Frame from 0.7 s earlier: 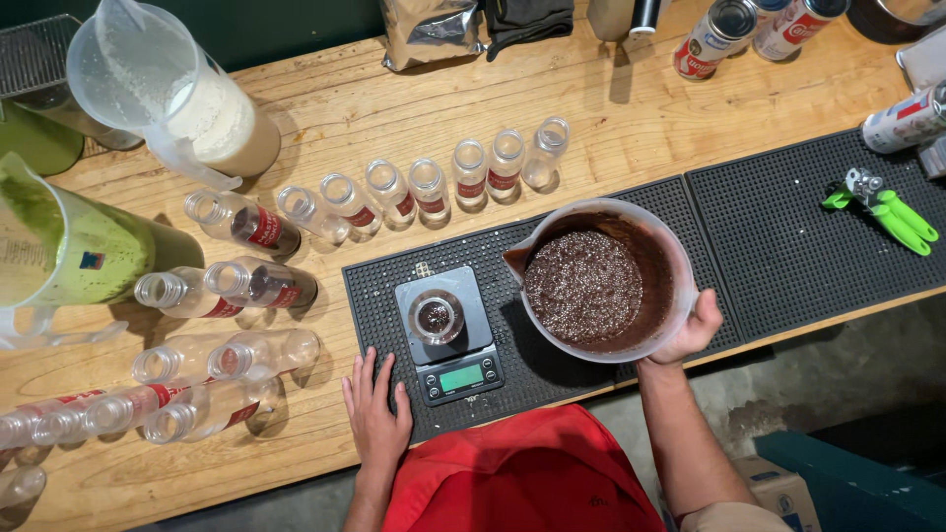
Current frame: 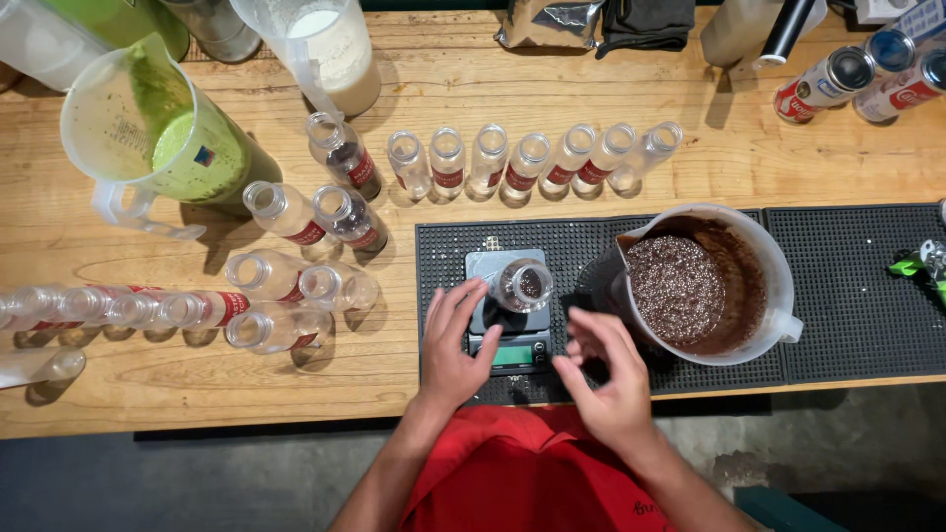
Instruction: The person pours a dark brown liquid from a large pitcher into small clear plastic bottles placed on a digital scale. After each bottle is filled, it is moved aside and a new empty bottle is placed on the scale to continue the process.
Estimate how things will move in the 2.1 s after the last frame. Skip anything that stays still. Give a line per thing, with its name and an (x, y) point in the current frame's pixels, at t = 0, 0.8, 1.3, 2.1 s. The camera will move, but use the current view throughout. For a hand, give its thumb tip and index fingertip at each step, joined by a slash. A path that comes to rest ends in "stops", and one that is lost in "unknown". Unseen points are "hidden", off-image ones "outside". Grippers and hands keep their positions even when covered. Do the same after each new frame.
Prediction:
small clear bottle with brown liquid: (522, 287) (399, 196) (192, 71) (277, 152)
left hand: (496, 333)/(489, 297) (390, 234)/(368, 166) (180, 108)/(126, 24) (270, 174)/(219, 92)
right hand: (562, 365)/(573, 319) (375, 218)/(380, 115) (160, 85)/outside (265, 161)/(244, 119)

